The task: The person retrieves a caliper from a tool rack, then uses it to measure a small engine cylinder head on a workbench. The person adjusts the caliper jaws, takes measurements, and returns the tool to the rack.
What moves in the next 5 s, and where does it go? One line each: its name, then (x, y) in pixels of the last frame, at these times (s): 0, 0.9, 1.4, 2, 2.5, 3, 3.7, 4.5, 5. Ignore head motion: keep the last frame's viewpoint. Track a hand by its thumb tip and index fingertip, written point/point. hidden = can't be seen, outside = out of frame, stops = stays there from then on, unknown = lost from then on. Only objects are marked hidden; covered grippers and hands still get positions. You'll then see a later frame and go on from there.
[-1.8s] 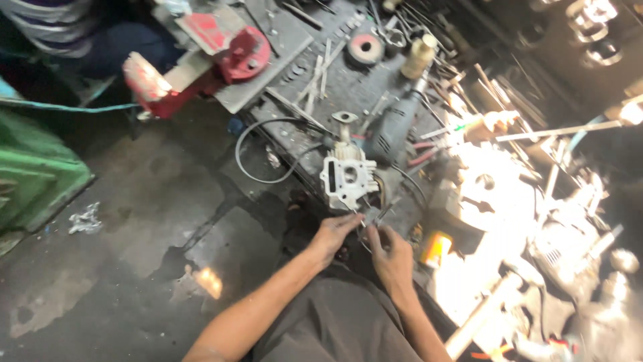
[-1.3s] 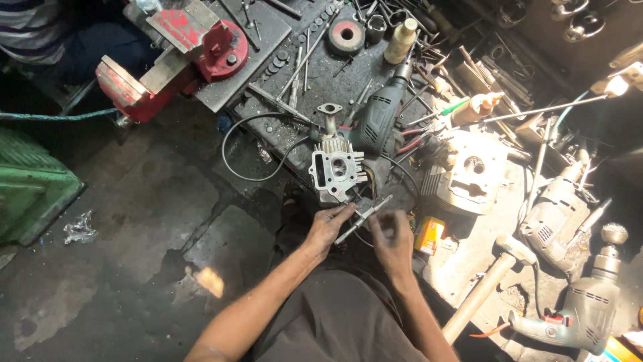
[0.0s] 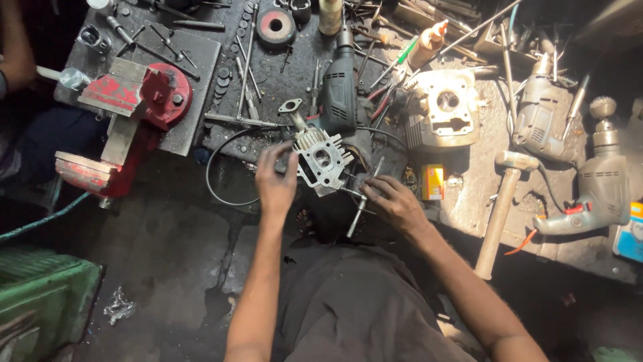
left hand: (294, 154)/(291, 146) (308, 153)/(321, 146) (307, 154)/(320, 149) (307, 153)/(320, 149) (307, 153)/(318, 150) (319, 151)/(327, 146) (345, 196)/(349, 189) (336, 196)/(346, 190) (338, 194)/(347, 191)
right hand: (372, 202)/(362, 185) (368, 206)/(363, 186) (360, 204)/(359, 203) (358, 208)/(364, 191) (358, 215)/(361, 194) (361, 201)/(352, 201) (372, 211)/(382, 186) (366, 193)/(354, 204) (358, 211)/(362, 185)

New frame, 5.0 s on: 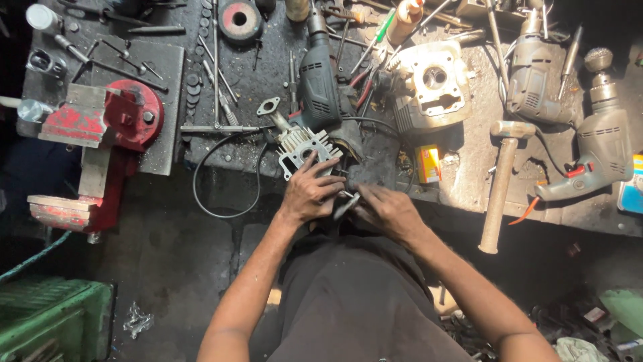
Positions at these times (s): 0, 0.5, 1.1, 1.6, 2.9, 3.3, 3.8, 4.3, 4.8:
right hand: (356, 209)/(356, 181) (350, 204)/(348, 197) (355, 195)/(343, 207) (355, 200)/(355, 208) (362, 215)/(364, 184) (358, 190)/(353, 197) (363, 200)/(373, 170) (368, 204)/(350, 194) (356, 191)/(354, 188)

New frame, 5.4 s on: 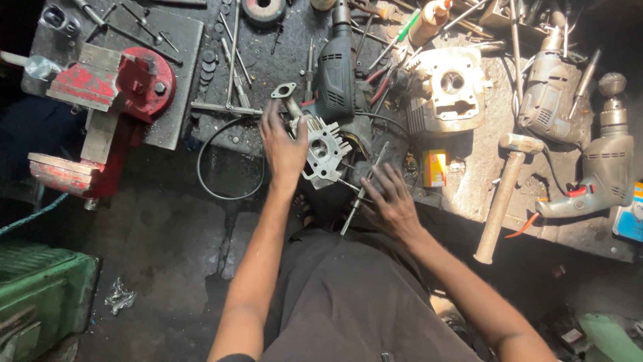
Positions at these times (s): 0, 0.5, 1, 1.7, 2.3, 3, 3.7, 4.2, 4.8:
T-handle tap wrench: (362, 192) (351, 196) (339, 221) (336, 224) (333, 226) (330, 227) (338, 217) (330, 227) (333, 224)
small silver cylinder head with intake pipe: (320, 153) (315, 152) (319, 166) stops
left hand: (306, 121)/(282, 104) (305, 115)/(289, 110) (320, 125)/(307, 114) stops
right hand: (361, 204)/(366, 179) (346, 198)/(353, 190) (355, 208)/(337, 213) (328, 216)/(341, 207) (320, 234)/(339, 217) (321, 226)/(330, 214) (323, 213)/(337, 199) (324, 222)/(335, 209) (331, 230)/(336, 216)

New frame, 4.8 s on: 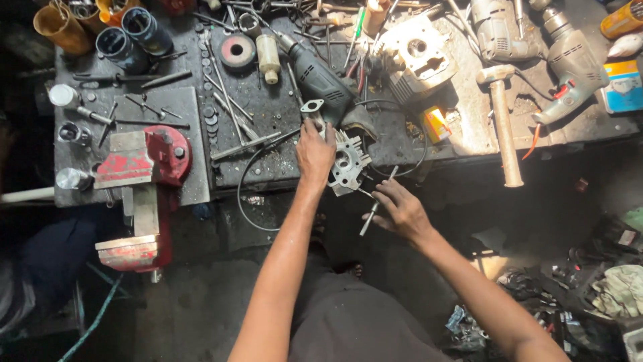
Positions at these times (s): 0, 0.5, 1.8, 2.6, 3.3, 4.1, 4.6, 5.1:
right hand: (377, 207)/(377, 191) (385, 198)/(395, 177) (388, 188)/(390, 181) (377, 194)/(391, 182) (387, 195)/(399, 174) (381, 201)/(376, 180) (382, 185)/(383, 170) (361, 190)/(369, 174)

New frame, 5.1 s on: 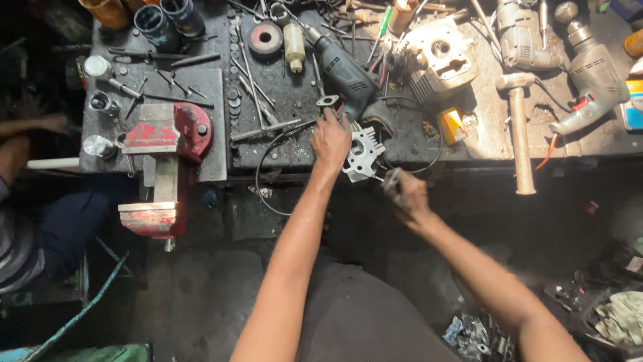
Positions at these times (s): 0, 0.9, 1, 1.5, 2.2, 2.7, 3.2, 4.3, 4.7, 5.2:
left hand: (346, 118)/(333, 117) (347, 122)/(329, 123) (346, 121)/(331, 121) (347, 119)/(333, 119) (347, 115)/(330, 110) (350, 119)/(332, 116) (348, 118)/(331, 116) (348, 111)/(324, 99) (350, 118)/(323, 104) (345, 117)/(319, 104)
right hand: (376, 185)/(385, 171) (385, 181)/(379, 180) (394, 182)/(394, 172) (381, 184)/(387, 178) (389, 192)/(393, 173) (402, 191)/(403, 178) (393, 184)/(386, 189) (390, 207)/(379, 211) (398, 169)/(391, 171) (405, 188)/(393, 178)

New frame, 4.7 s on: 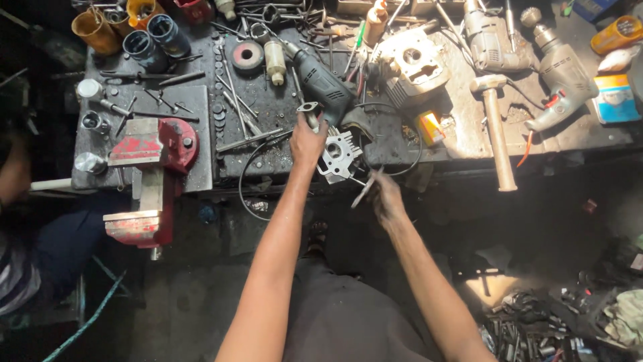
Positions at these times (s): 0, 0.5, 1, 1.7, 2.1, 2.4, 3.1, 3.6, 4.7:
left hand: (327, 121)/(301, 109) (323, 121)/(298, 110) (323, 119)/(295, 111) (322, 117)/(294, 108) (324, 117)/(296, 108) (325, 118)/(296, 107) (348, 186)/(357, 183) (354, 178)/(362, 176) (345, 187)/(358, 176)
right hand: (374, 167)/(369, 170) (381, 184)/(369, 175) (378, 184)/(370, 168) (376, 184)/(356, 197) (367, 184)/(367, 171) (380, 183)/(364, 190) (375, 196)/(367, 177) (373, 177)/(366, 178) (367, 191)/(373, 165)

